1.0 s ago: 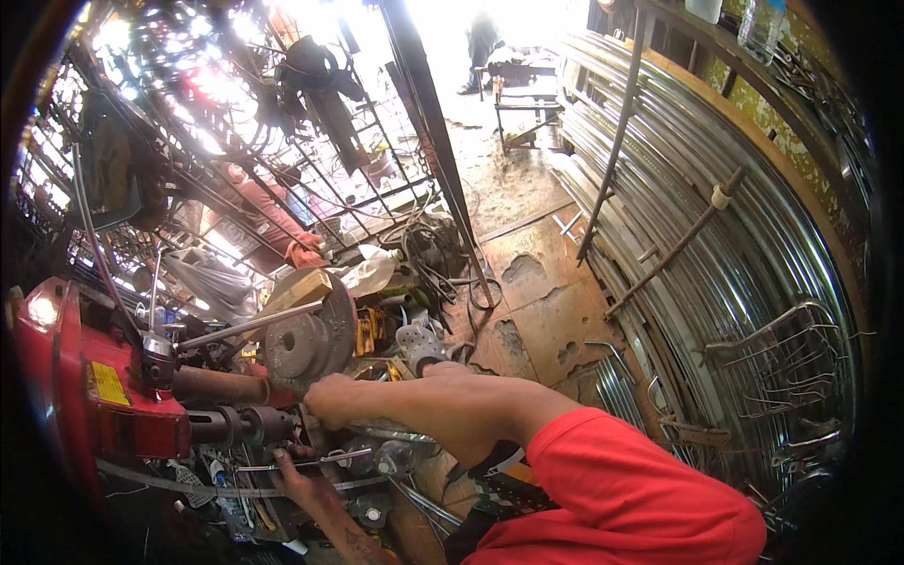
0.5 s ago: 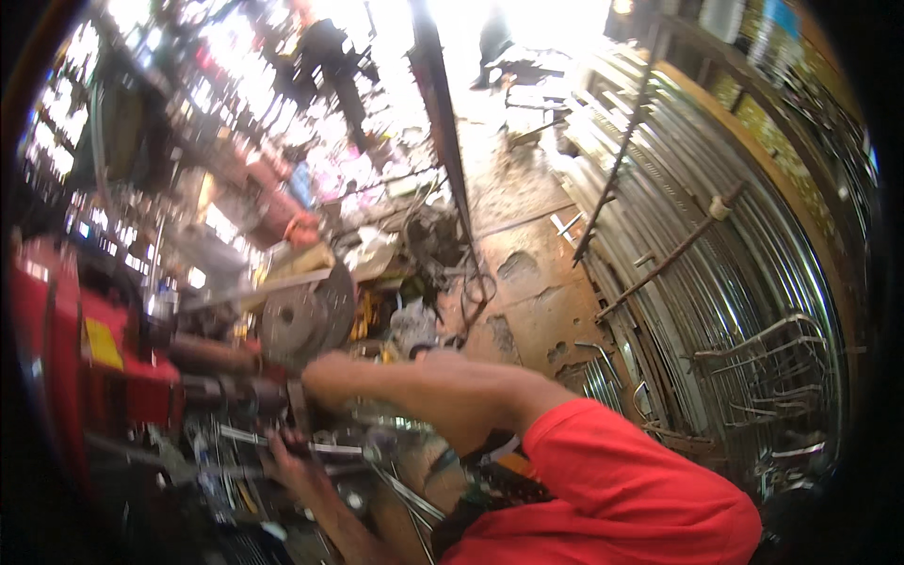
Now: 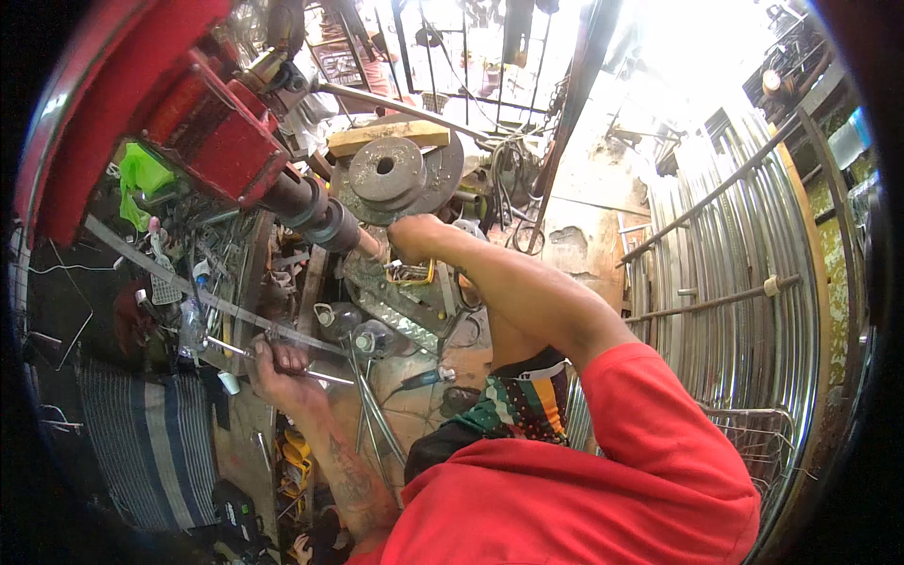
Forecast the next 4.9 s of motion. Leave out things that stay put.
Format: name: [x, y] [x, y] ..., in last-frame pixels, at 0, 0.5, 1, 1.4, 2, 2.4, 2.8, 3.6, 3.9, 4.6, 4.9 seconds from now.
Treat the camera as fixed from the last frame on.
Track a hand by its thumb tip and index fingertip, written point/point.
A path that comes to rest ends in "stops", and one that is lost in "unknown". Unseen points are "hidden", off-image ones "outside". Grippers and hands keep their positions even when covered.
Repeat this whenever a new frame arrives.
thin steel vise handle bar: [280, 362] [307, 351] [319, 326] [326, 323] [329, 322] [327, 309] [332, 310] [332, 283] [332, 272] [326, 270] [321, 265]
left hand: [256, 347]/[270, 357] [285, 328]/[291, 335] [330, 321]/[319, 312] [335, 313]/[324, 302] [337, 312]/[328, 304] [342, 307]/[328, 297] [346, 306]/[332, 299] [338, 285]/[319, 271] [338, 272]/[317, 257] [323, 267]/[301, 248] [325, 272]/[302, 251]
right hand: [405, 262]/[406, 254] [400, 279]/[391, 264] [393, 270]/[387, 264] [393, 262]/[389, 260] [387, 264]/[382, 261] [387, 268]/[381, 263] [382, 268]/[375, 261] [373, 258]/[362, 246] [360, 250]/[347, 235] [366, 261]/[352, 241] [373, 272]/[359, 251]

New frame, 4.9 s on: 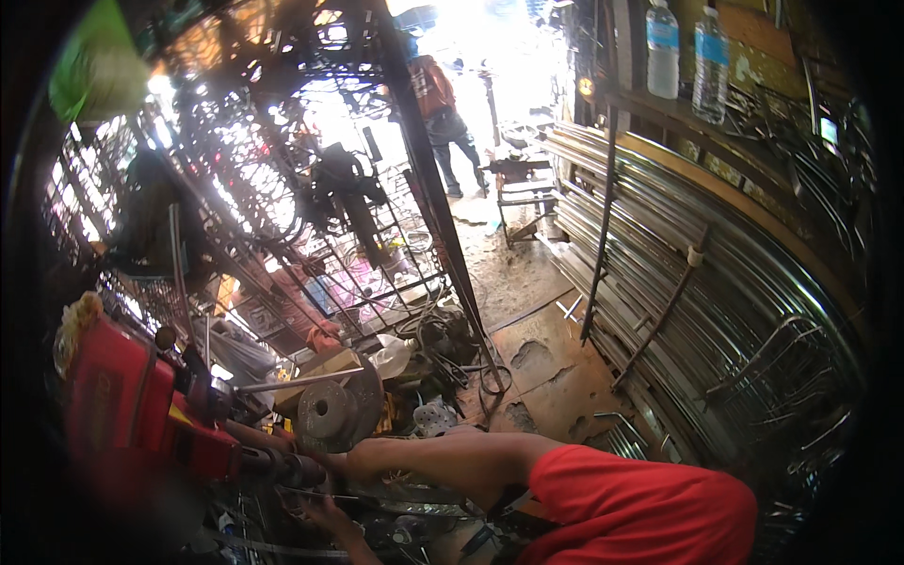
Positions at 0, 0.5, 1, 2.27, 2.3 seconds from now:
thin steel vise handle bar: [322, 493] [317, 491] [351, 522] hidden hidden
left hand: [328, 498]/[301, 488] [328, 490]/[304, 480] [355, 514]/[346, 511] [354, 508]/[333, 496] [353, 507]/[334, 495]
right hand: [364, 484]/[345, 473] [368, 485]/[350, 474] [367, 481]/[349, 470] [346, 494]/[327, 482] [346, 494]/[326, 482]

